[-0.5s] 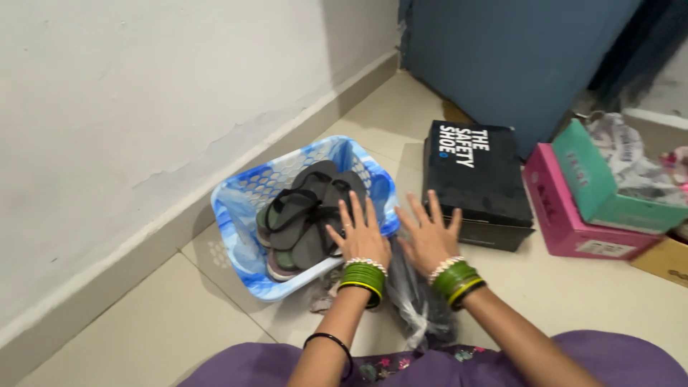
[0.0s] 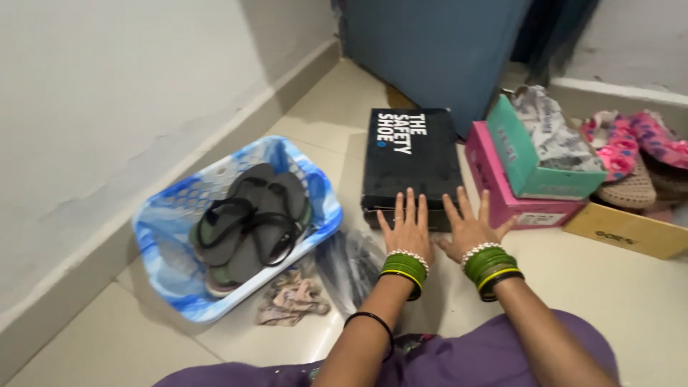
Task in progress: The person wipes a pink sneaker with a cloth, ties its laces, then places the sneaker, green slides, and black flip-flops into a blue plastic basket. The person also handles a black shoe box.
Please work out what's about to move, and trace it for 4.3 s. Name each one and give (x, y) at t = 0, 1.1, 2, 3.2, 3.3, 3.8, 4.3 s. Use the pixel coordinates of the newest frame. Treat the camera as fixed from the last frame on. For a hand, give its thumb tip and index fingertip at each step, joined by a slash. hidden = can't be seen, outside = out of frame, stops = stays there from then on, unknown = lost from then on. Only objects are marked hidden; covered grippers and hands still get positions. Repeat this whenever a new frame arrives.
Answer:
black shoe box: (412, 164) (415, 169) (416, 182) (413, 179) (413, 178) (411, 178) (409, 171)
left hand: (429, 240)/(419, 195) (419, 222)/(416, 212) (421, 232)/(402, 196) (432, 220)/(429, 213) (432, 220)/(429, 210) (430, 223)/(424, 192) (424, 223)/(398, 181)
right hand: (437, 245)/(446, 197) (444, 239)/(445, 216) (441, 222)/(471, 207) (435, 236)/(460, 208) (435, 235)/(460, 208) (437, 233)/(460, 211) (435, 222)/(455, 205)

